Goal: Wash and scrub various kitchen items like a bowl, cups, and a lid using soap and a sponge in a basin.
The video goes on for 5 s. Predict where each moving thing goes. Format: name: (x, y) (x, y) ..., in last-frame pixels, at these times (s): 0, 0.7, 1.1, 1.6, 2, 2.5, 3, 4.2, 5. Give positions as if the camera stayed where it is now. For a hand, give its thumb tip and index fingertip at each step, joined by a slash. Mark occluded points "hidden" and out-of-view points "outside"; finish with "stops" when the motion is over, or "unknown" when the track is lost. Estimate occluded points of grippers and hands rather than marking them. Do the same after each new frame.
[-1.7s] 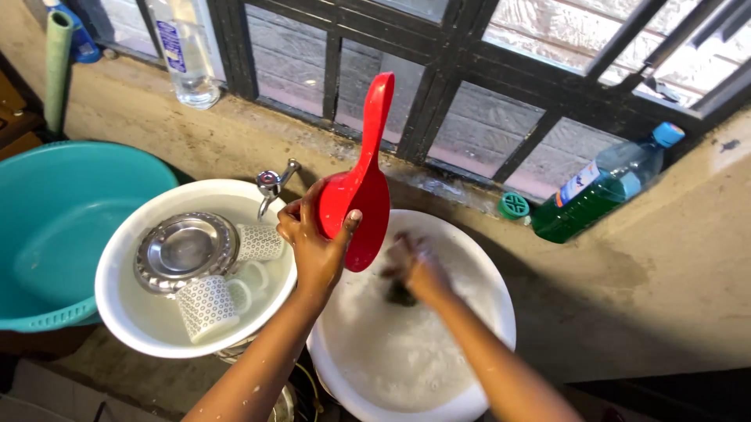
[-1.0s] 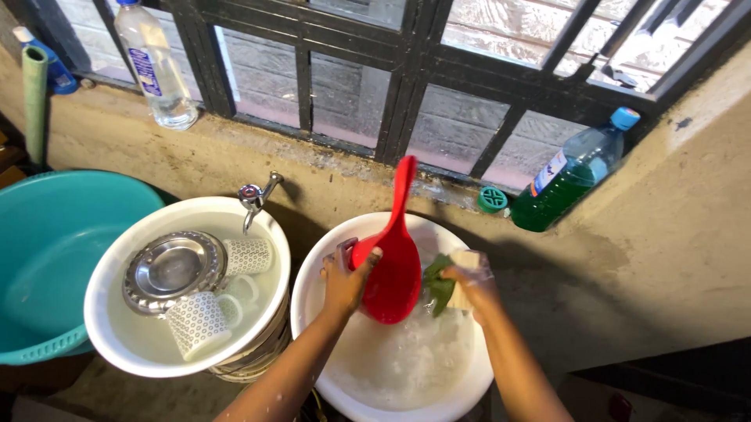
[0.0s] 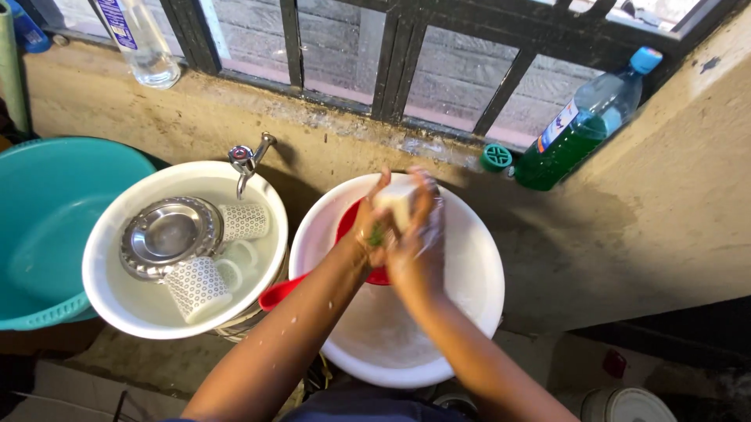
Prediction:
red plastic scoop with handle: (350, 229) (350, 229) (350, 229) (350, 229) (350, 229) (350, 229) (350, 229) (350, 229) (368, 268)
green scrubbing cloth: (375, 237) (412, 225) (435, 213) (411, 220) (405, 226) (415, 190) (362, 241) (360, 229) (427, 245)
beige soap bar: (397, 207) (452, 184) (474, 206) (440, 177) (428, 175) (381, 209) (374, 208) (425, 142) (437, 146)
left hand: (395, 189)/(428, 194) (408, 211)/(426, 208) (418, 189)/(437, 200) (411, 195)/(440, 188) (403, 183)/(441, 183) (389, 196)/(416, 195) (371, 199)/(402, 200) (351, 190)/(366, 198) (353, 242)/(358, 238)
right hand: (390, 202)/(428, 171) (429, 185)/(459, 168) (459, 194)/(446, 188) (416, 182)/(459, 157) (401, 183)/(443, 159) (360, 219)/(400, 185) (354, 210)/(392, 167) (401, 162)/(415, 120) (430, 227)/(428, 219)

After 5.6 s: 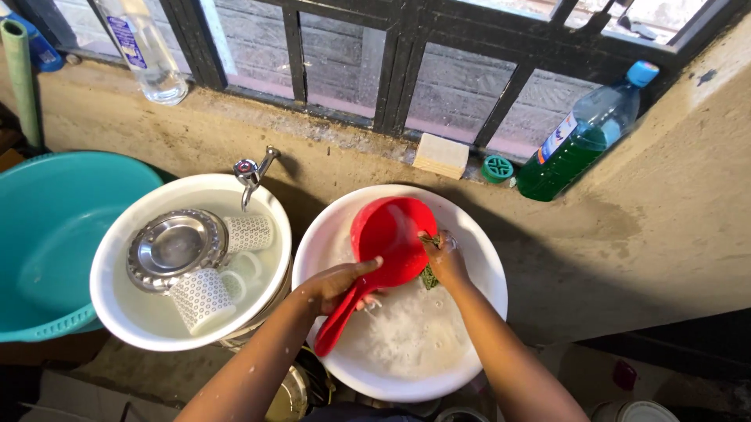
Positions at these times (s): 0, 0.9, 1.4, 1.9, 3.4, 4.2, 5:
red plastic scoop with handle: (390, 244) (404, 226) (399, 220) (390, 211) (391, 229) (416, 237) (393, 130)
green scrubbing cloth: (432, 260) (401, 218) (400, 202) (411, 209) (412, 216) (458, 198) (389, 219)
left hand: (377, 263)/(372, 278) (401, 286)/(399, 280) (398, 278)/(400, 268) (394, 270)/(389, 253) (398, 286)/(400, 286) (403, 304)/(404, 297) (366, 192)/(395, 199)
right hand: (421, 236)/(429, 232) (400, 232)/(397, 228) (398, 220)/(399, 199) (416, 213)/(412, 199) (428, 182)/(424, 173) (463, 188)/(450, 174) (379, 233)/(406, 202)

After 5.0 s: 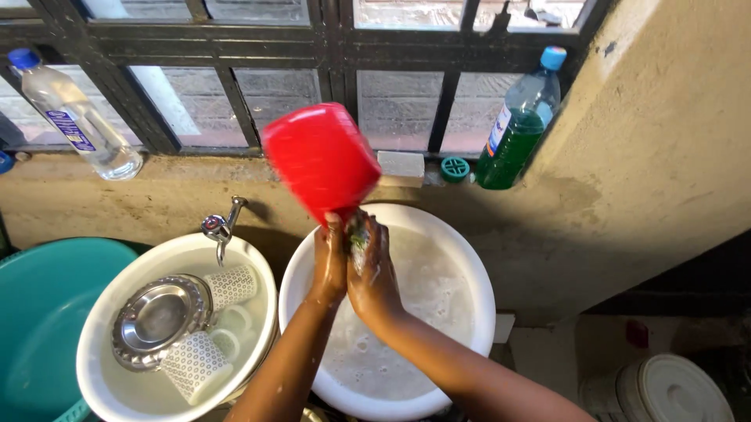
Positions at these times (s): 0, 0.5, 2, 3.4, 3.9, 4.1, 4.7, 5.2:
red plastic scoop with handle: (322, 162) (323, 165) (322, 182) (363, 230) (369, 210) (363, 212) (365, 222) (364, 241)
green scrubbing cloth: (358, 238) (356, 231) (377, 273) (341, 230) (359, 238) (346, 264) (336, 271) (315, 264)
left hand: (329, 218)/(363, 217) (333, 217)/(357, 206) (347, 233)/(347, 239) (364, 287)/(363, 290) (364, 281)/(364, 270) (361, 284)/(359, 269) (342, 291)/(331, 268) (347, 301)/(347, 310)
right hand: (352, 254)/(370, 219) (346, 242)/(369, 223) (368, 280)/(376, 248) (388, 223)/(384, 223) (383, 240)/(383, 233) (379, 262)/(379, 254) (419, 209)/(395, 206) (424, 209)/(402, 208)

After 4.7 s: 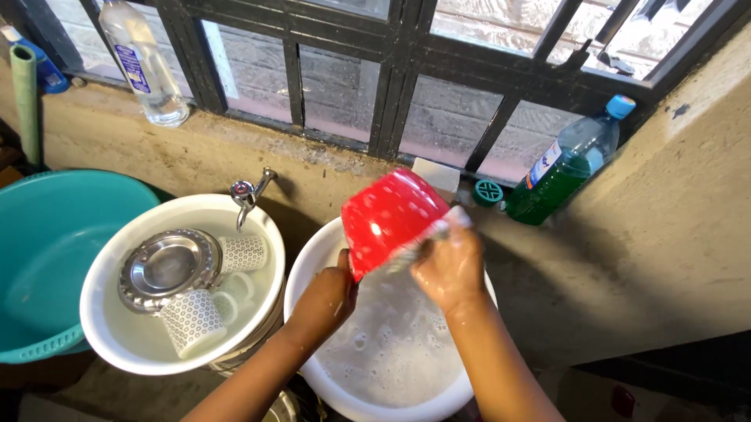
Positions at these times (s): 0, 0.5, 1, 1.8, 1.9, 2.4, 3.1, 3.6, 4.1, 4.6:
red plastic scoop with handle: (391, 220) (387, 239) (379, 246) (406, 213) (394, 210) (378, 237) (393, 250) (402, 251) (386, 259) (382, 266)
green scrubbing cloth: (411, 250) (393, 237) (377, 225) (409, 271) (396, 272) (418, 291) (389, 340) stops
left hand: (353, 282)/(348, 257) (360, 293)/(357, 302) (388, 298)/(390, 293) (368, 277)/(387, 249) (360, 269)/(381, 241) (334, 267)/(343, 248) (368, 289)/(356, 274) (369, 305)/(368, 303) (365, 271)/(368, 289) (338, 247)/(343, 254)
right hand: (452, 219)/(427, 211) (453, 221)/(430, 216) (418, 218)/(400, 204) (412, 211)/(393, 213) (412, 228)/(390, 230) (444, 241)/(433, 247) (436, 251)/(446, 235) (442, 265)/(445, 263) (430, 259)/(431, 247) (402, 309)/(395, 285)

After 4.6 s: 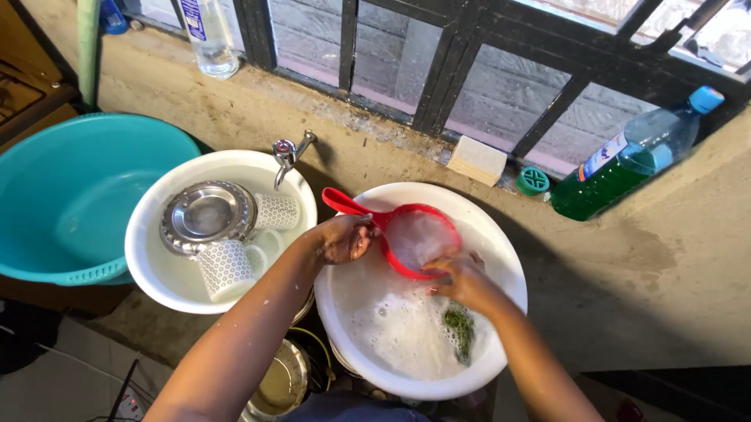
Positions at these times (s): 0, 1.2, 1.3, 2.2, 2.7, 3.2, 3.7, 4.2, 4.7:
red plastic scoop with handle: (417, 240) (388, 215) (351, 199) (229, 203) (216, 199) (231, 203) stops
green scrubbing cloth: (459, 329) (459, 329) (459, 329) (459, 329) (459, 329) (459, 329) (445, 280) (460, 245) (436, 244)
orange-handled knife: hidden hidden hidden hidden hidden (422, 245) (407, 221) (428, 240) (430, 243)
left hand: (369, 218)/(374, 225) (340, 192)/(361, 190) (302, 193)/(325, 189) (194, 212)/(206, 201) (272, 185)/(229, 187) (395, 251)/(418, 224) (382, 246)/(367, 244) (411, 285)/(402, 275) (420, 272)/(414, 285)
right hand: (428, 286)/(423, 262) (433, 187)/(422, 190) (404, 181)/(394, 182) (366, 199)/(364, 196) (417, 288)/(427, 264) (424, 267)/(428, 228) (445, 275)/(454, 249) (471, 240)/(444, 244) (427, 243)/(421, 243)

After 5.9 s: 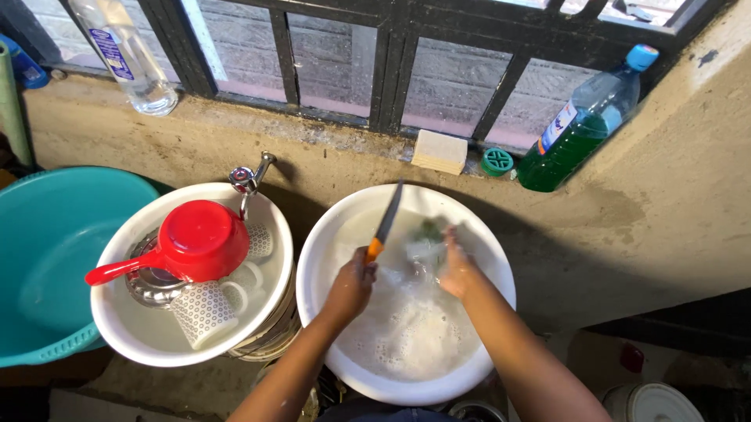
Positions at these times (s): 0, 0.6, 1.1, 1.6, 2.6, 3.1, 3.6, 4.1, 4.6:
green scrubbing cloth: (429, 231) (407, 235) (417, 245) (380, 229) (412, 241) (402, 250) (393, 244) (382, 237) (363, 228)
orange-handled knife: (381, 232) (397, 252) (351, 230) (361, 215) (366, 226) (360, 219) (381, 207) (356, 204) (234, 224)
left hand: (372, 263)/(371, 256) (383, 278)/(380, 278) (364, 251)/(368, 250) (380, 226)/(402, 226) (386, 249)/(390, 245) (369, 238)/(377, 229) (378, 244)/(391, 237) (356, 230)/(369, 228) (242, 249)/(242, 238)
right hand: (433, 233)/(423, 231) (419, 226)/(412, 224) (414, 237)/(427, 227) (371, 238)/(379, 224) (413, 214)/(420, 222) (410, 229)/(416, 226) (383, 234)/(382, 225) (383, 220)/(390, 213) (359, 212)/(367, 204)

